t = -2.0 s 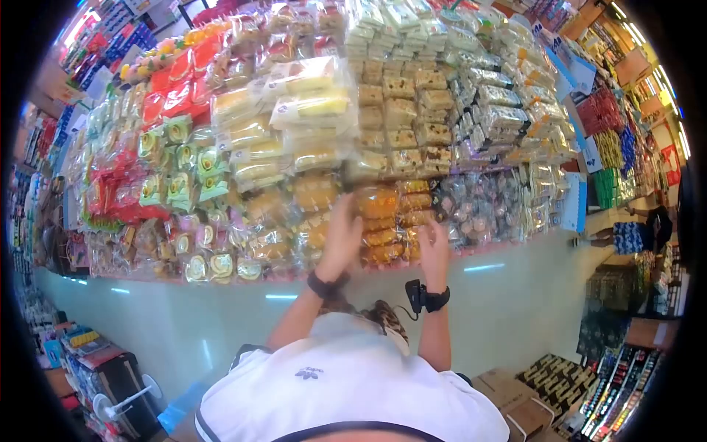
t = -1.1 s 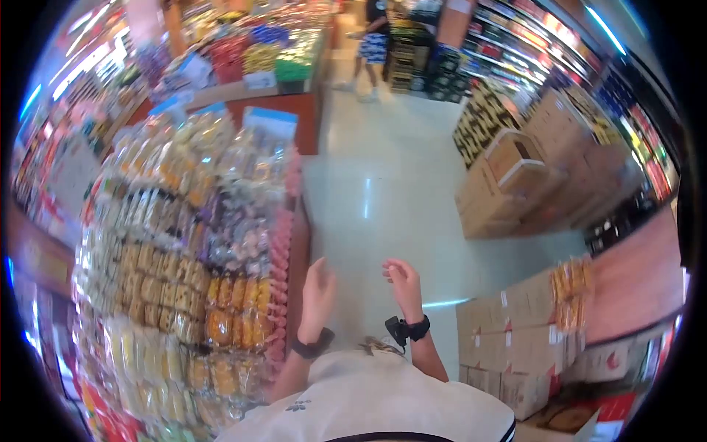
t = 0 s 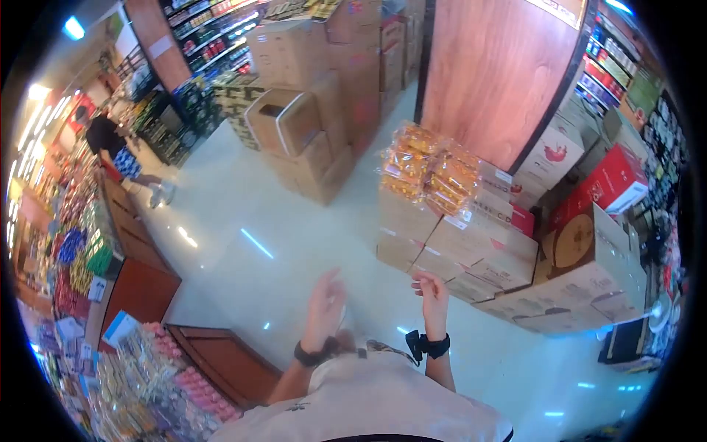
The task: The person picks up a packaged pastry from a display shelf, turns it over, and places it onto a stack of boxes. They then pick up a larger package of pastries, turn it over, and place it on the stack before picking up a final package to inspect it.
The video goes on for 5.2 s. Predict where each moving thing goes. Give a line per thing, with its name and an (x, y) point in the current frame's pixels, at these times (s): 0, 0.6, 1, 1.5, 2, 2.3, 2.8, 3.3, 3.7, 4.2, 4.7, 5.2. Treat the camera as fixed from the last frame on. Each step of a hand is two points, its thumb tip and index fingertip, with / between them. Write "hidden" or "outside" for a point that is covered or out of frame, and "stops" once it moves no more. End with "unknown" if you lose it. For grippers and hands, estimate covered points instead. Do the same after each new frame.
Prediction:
small wrapped orange pastry: (454, 180) (454, 180) (454, 180) (429, 157) (405, 131) (368, 133) (270, 225) (223, 333) (205, 384) (202, 386) (212, 425) (211, 428)
left hand: (342, 291)/(338, 271) (347, 190)/(348, 175) (377, 144)/(378, 129) (404, 132)/(408, 120) (384, 119)/(386, 106) (347, 138)/(345, 124) (252, 260)/(242, 247) (218, 375)/(208, 371) (197, 409)/(190, 408) (184, 397)/(178, 395) outside/(189, 437) outside/(178, 438)
right hand: (425, 279)/(418, 274) (422, 210)/(418, 204) (442, 159)/(447, 151) (436, 139)/(439, 135) (398, 119)/(397, 116) (369, 135)/(365, 130) (300, 237)/(291, 225) (241, 340)/(224, 337) (191, 376)/(181, 376) (172, 375)/(168, 371) (179, 432)/(176, 431) (185, 428)/(182, 423)

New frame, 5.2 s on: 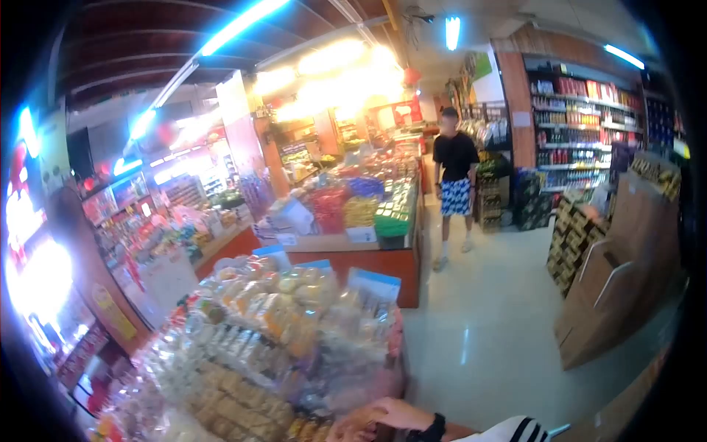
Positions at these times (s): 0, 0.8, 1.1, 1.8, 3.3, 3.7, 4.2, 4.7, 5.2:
small wrapped orange pastry: (356, 425) (315, 406) (305, 428) stops
left hand: (351, 421)/(353, 414) (317, 409)/(310, 404) outside outside (642, 374)/(642, 372) unknown
right hand: (371, 415)/(368, 407) (327, 389)/(319, 387) (339, 418)/(335, 418) (405, 425)/(402, 421) unknown

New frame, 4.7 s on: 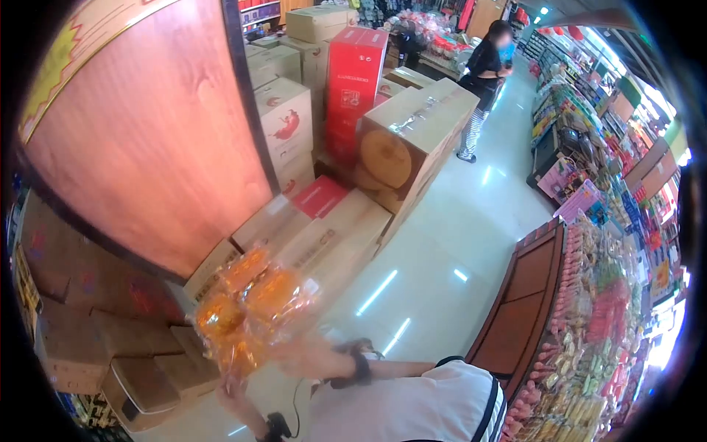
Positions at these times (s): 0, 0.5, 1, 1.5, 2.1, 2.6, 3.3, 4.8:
square wrapped orange pastry: (240, 350) (233, 376) outside outside outside outside outside hidden
left hand: (230, 378)/(227, 373) (232, 410)/(232, 407) outside outside outside outside outside outside
right hand: (282, 367)/(271, 355) (273, 372)/(257, 365) outside outside outside outside outside outside

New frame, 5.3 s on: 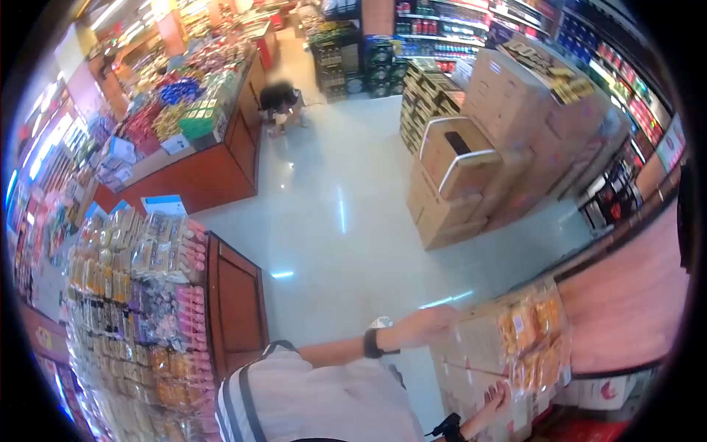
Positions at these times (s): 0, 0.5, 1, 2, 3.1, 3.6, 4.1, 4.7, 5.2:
large wrapped orange pastry: (536, 370) (536, 370) (548, 367) (541, 375) (551, 379) (537, 367) (534, 359) (541, 360) (548, 361)
left hand: (448, 328)/(457, 316) (493, 322)/(504, 313) (544, 358)/(557, 338) (539, 374)/(546, 359) (556, 385)/(570, 356) (551, 365)/(559, 340) stops
right hand: (502, 390)/(504, 383) (538, 381)/(542, 378) (564, 385)/(567, 381) (556, 387)/(556, 382) (564, 395)/(571, 390) (552, 382)/(564, 376) (553, 374)/(564, 368) (545, 377)/(559, 373) (551, 376)/(560, 372)

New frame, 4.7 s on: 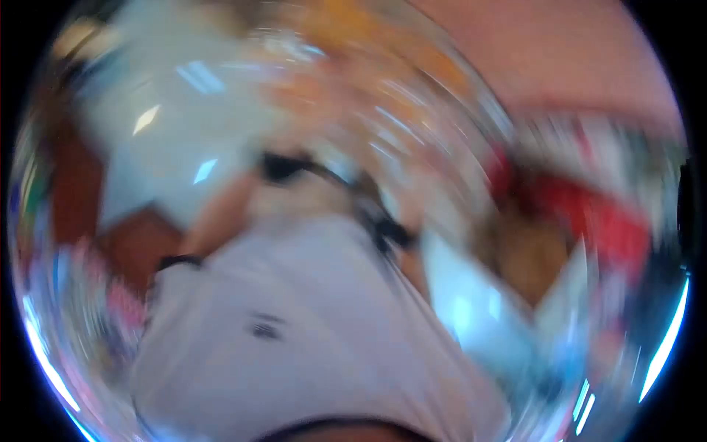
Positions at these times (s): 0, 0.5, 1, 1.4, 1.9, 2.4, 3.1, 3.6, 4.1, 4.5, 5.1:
large wrapped orange pastry: (384, 102) (402, 100) (345, 139) (201, 260) (184, 331) (183, 321) (160, 357) stops
left hand: (377, 102)/(374, 63) (372, 106)/(359, 54) (299, 196)/(259, 108) (181, 310)/(159, 278) (190, 379)/(180, 367) (180, 373)/(179, 366) (162, 351)/(161, 358) (140, 345)/(139, 344) (136, 348)/(133, 343) (141, 340)/(138, 334) (118, 323)/(115, 313)
right hand: (408, 136)/(445, 118) (419, 132)/(446, 115) (372, 196)/(430, 155) (210, 310)/(198, 281) (181, 369)/(163, 353) (166, 350)/(157, 338) (127, 279)/(123, 266) (106, 282)/(104, 273) (116, 298)/(114, 286) (147, 307)/(145, 294) (128, 277)/(125, 260)

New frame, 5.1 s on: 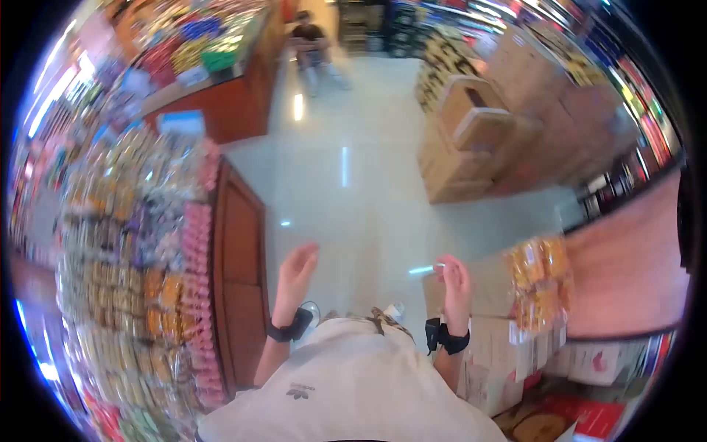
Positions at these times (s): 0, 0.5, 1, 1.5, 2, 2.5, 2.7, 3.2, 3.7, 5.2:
flat rectangular wrapped orange pastry: hidden (567, 293) (567, 293) (567, 293) (567, 293) (572, 293) (574, 296) (561, 312) (458, 270) (195, 309)
left hand: (314, 258)/(316, 248) (514, 260)/(517, 254) (547, 240)/(550, 237) (558, 223)/(561, 224) (570, 272)/(572, 267) (574, 286)/(571, 281) (574, 290)/(573, 285) (555, 304)/(559, 298) (431, 287)/(432, 274) (198, 345)/(186, 338)
right hand: (446, 267)/(445, 256) (554, 319)/(555, 312) (572, 325)/(572, 321) (574, 321)/(574, 319) (576, 319)/(575, 321) (569, 319)/(567, 318) (572, 323)/(571, 321) (559, 341)/(559, 338) (488, 296)/(486, 291) (215, 285)/(212, 285)

